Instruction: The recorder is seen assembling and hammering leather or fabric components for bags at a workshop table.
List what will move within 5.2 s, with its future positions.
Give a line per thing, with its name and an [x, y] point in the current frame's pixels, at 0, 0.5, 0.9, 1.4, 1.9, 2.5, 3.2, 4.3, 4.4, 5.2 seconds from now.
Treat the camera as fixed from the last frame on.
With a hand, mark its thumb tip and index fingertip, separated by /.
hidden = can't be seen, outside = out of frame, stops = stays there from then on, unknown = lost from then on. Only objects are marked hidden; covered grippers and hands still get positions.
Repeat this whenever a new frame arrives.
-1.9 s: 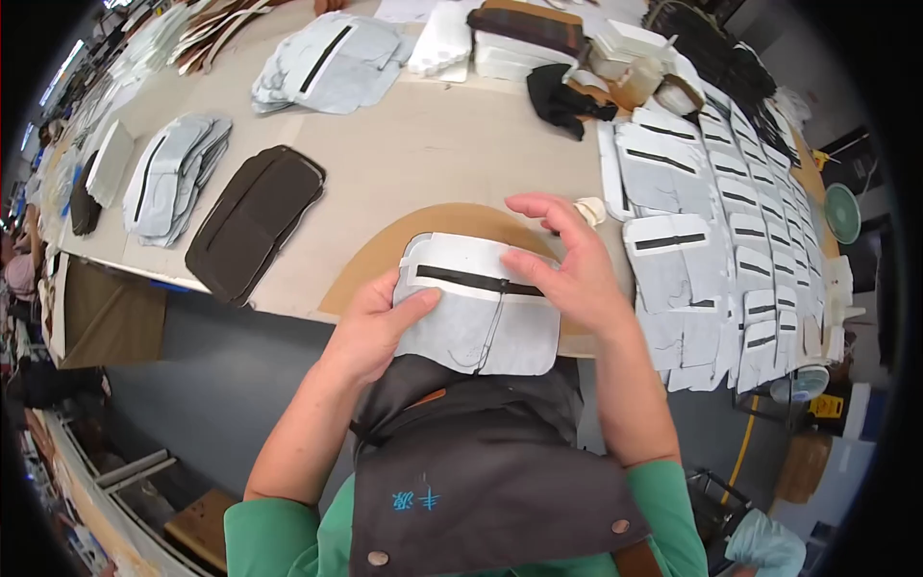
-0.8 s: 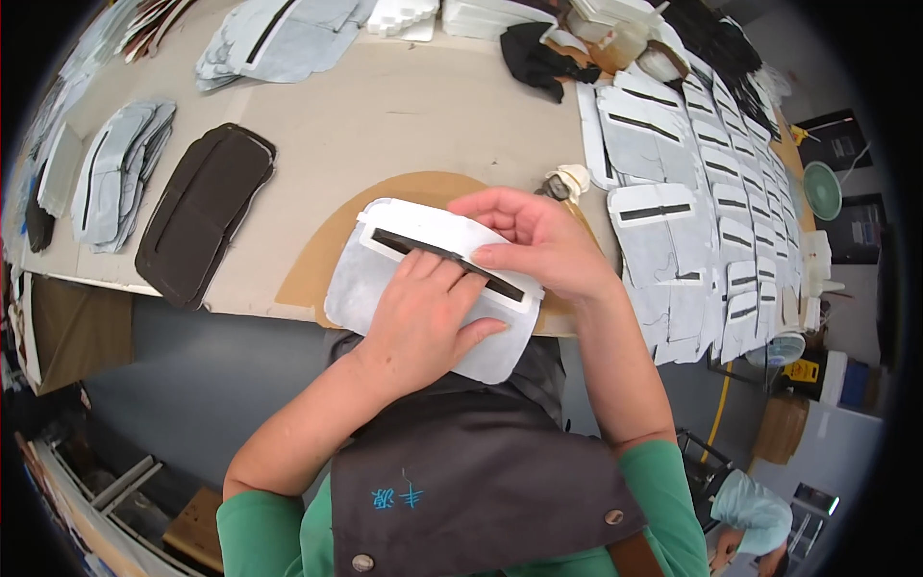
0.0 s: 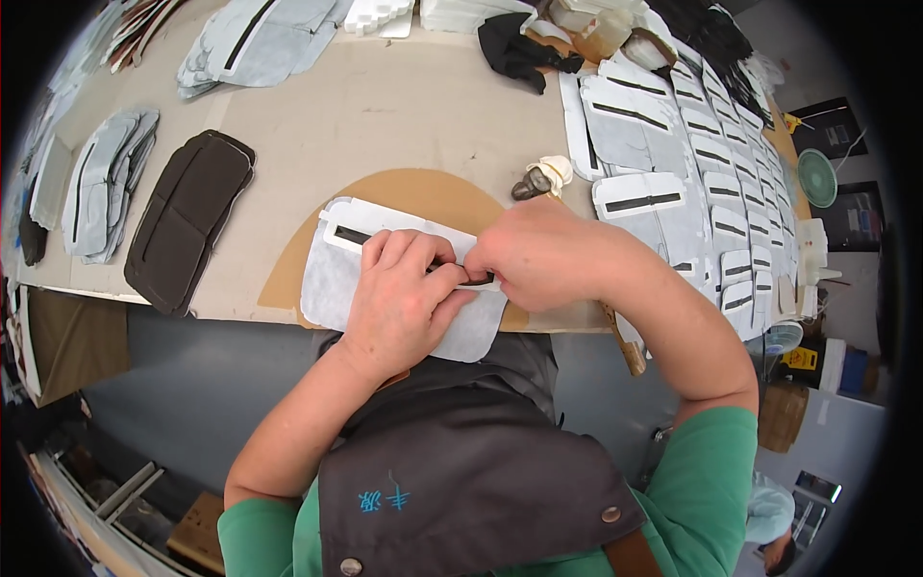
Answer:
white bag panel with zipper slot: [405, 278] [407, 280] [407, 281] [444, 280] [461, 276] [456, 279] [459, 274] [427, 267] [424, 265] [425, 280]
left hand: [463, 297]/[463, 280] [459, 290]/[466, 274] [455, 288]/[461, 276] [467, 280]/[462, 264] [379, 289]/[385, 250] [370, 246]/[380, 271] [370, 261]/[385, 261] [382, 276]/[381, 238] [384, 277]/[382, 242] [397, 281]/[409, 252]
right hand: [522, 276]/[499, 283] [516, 277]/[510, 282] [525, 289]/[503, 288] [488, 270]/[469, 241] [421, 283]/[423, 270] [419, 270]/[434, 261] [424, 267]/[430, 258] [419, 259]/[412, 243] [423, 243]/[411, 232] [451, 276]/[448, 250]

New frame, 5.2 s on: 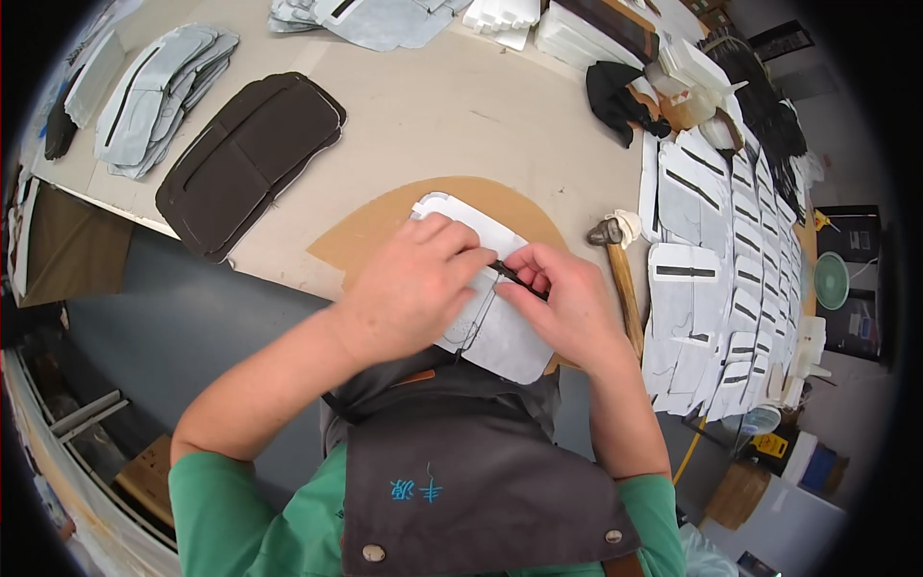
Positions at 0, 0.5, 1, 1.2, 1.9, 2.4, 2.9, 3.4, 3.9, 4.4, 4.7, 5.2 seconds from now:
left hand: [458, 288]/[480, 264] [480, 297]/[486, 271] [476, 297]/[489, 264] [479, 297]/[490, 270] [473, 304]/[499, 275] [464, 304]/[495, 275] [467, 304]/[490, 275] [488, 314]/[518, 281] [498, 314]/[519, 296] [496, 307]/[524, 291] [499, 310]/[522, 295] [502, 315]/[524, 295]
right hand: [507, 296]/[512, 271] [512, 281]/[509, 269] [514, 285]/[507, 275] [510, 289]/[505, 280] [526, 295]/[517, 283] [564, 318]/[548, 299] [561, 314]/[552, 288] [555, 310]/[540, 268] [549, 299]/[542, 284] [548, 294]/[534, 279] [550, 291]/[541, 276] [552, 302]/[534, 272]

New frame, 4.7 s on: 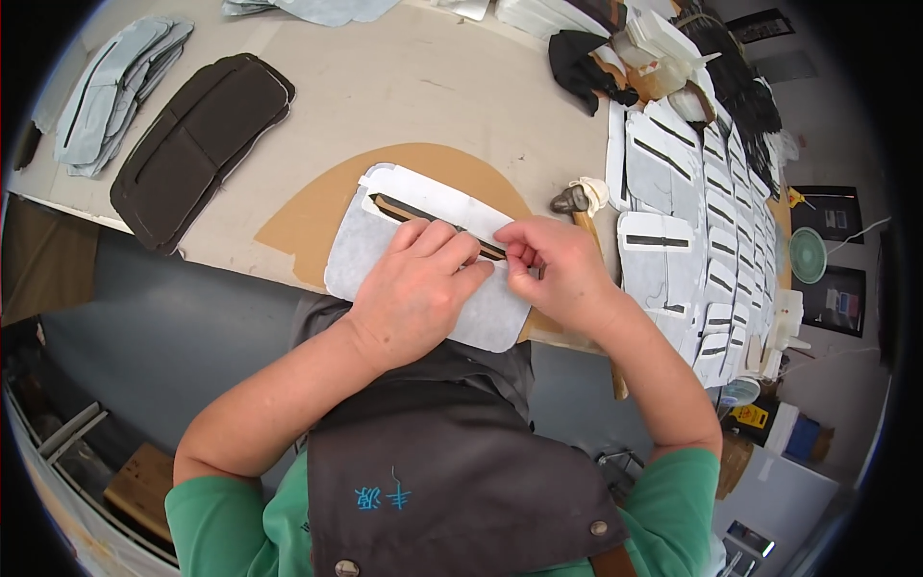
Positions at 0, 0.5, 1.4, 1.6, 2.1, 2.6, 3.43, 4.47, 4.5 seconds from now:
left hand: [459, 284]/[483, 267] [462, 290]/[484, 267] [455, 290]/[494, 266] [456, 290]/[494, 271] [458, 292]/[496, 268] [456, 289]/[498, 267] [459, 290]/[482, 272] [435, 294]/[473, 265] [436, 293]/[474, 266]
right hand: [512, 262]/[501, 247] [515, 274]/[494, 242] [522, 276]/[511, 242] [516, 270]/[502, 248] [521, 281]/[504, 250] [530, 285]/[525, 262] [516, 281]/[501, 255] [505, 265]/[499, 241] [503, 263]/[497, 242]

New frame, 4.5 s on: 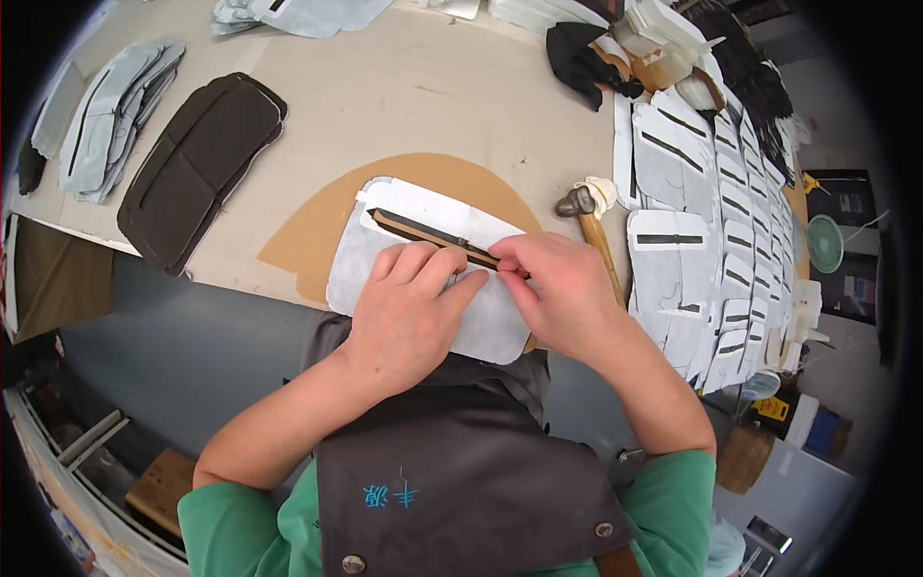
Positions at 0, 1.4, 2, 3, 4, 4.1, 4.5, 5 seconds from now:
left hand: [442, 303]/[480, 274] [452, 298]/[482, 273] [452, 299]/[478, 270] [448, 302]/[488, 262] [424, 310]/[430, 294] [421, 304]/[427, 281] [422, 286]/[426, 237] [415, 280]/[415, 269]
right hand: [510, 271]/[503, 250] [523, 265]/[506, 246] [520, 274]/[500, 253] [526, 278]/[505, 243] [466, 233]/[465, 223] [466, 243]/[469, 233] [463, 252]/[482, 242] [425, 186]/[444, 170]

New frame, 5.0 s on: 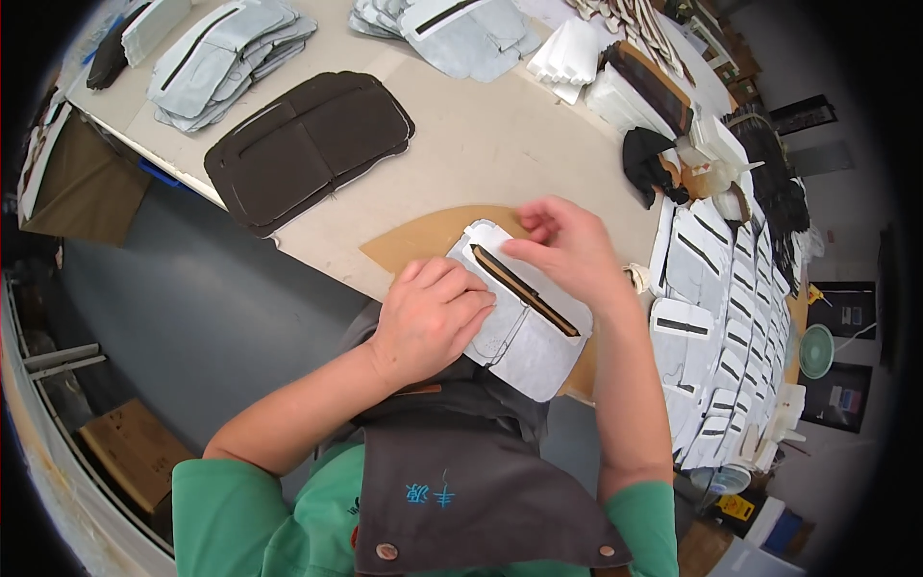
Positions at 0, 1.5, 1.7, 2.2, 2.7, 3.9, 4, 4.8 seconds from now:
white bag panel with zipper slot: [511, 310] [507, 311] [516, 307] [532, 272] [535, 274] [533, 275] [534, 276] [529, 271]
left hand: [480, 312]/[485, 303] [456, 295]/[452, 265] [466, 287]/[445, 236] [416, 274]/[428, 244] [471, 307]/[468, 301] [467, 297]/[471, 272] [480, 303]/[493, 276] [487, 315]/[500, 296]
right hand: [508, 237]/[524, 227] [486, 251]/[504, 224] [518, 246]/[531, 226] [578, 343]/[577, 341] [519, 321]/[539, 296] [518, 330]/[535, 308] [517, 322]/[531, 304] [526, 315]/[514, 303]

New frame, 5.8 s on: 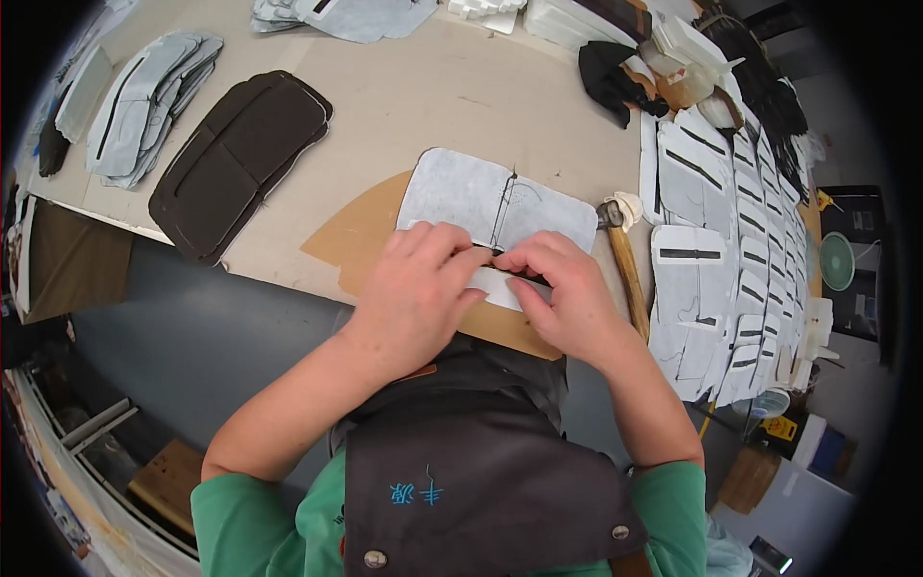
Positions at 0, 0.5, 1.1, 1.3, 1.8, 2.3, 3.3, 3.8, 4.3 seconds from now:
wooden-handled hammer with cloth-wrapped head: [626, 265] [626, 265] [626, 265] [626, 265] [626, 265] [624, 266] [562, 288] [562, 284] [630, 266]
left hand: [472, 292]/[478, 262] [475, 297]/[488, 269] [489, 304]/[520, 278] [486, 309]/[519, 281] [489, 311]/[525, 293] [427, 280]/[429, 270] [466, 294]/[464, 287] [468, 263]/[478, 248] [463, 263]/[475, 251]
right hand: [518, 284]/[506, 269] [521, 304]/[503, 280] [553, 303]/[541, 287] [552, 310]/[538, 293] [563, 312]/[552, 285] [611, 270]/[628, 251] [571, 313]/[564, 323] [567, 301]/[565, 317] [601, 293]/[598, 299]

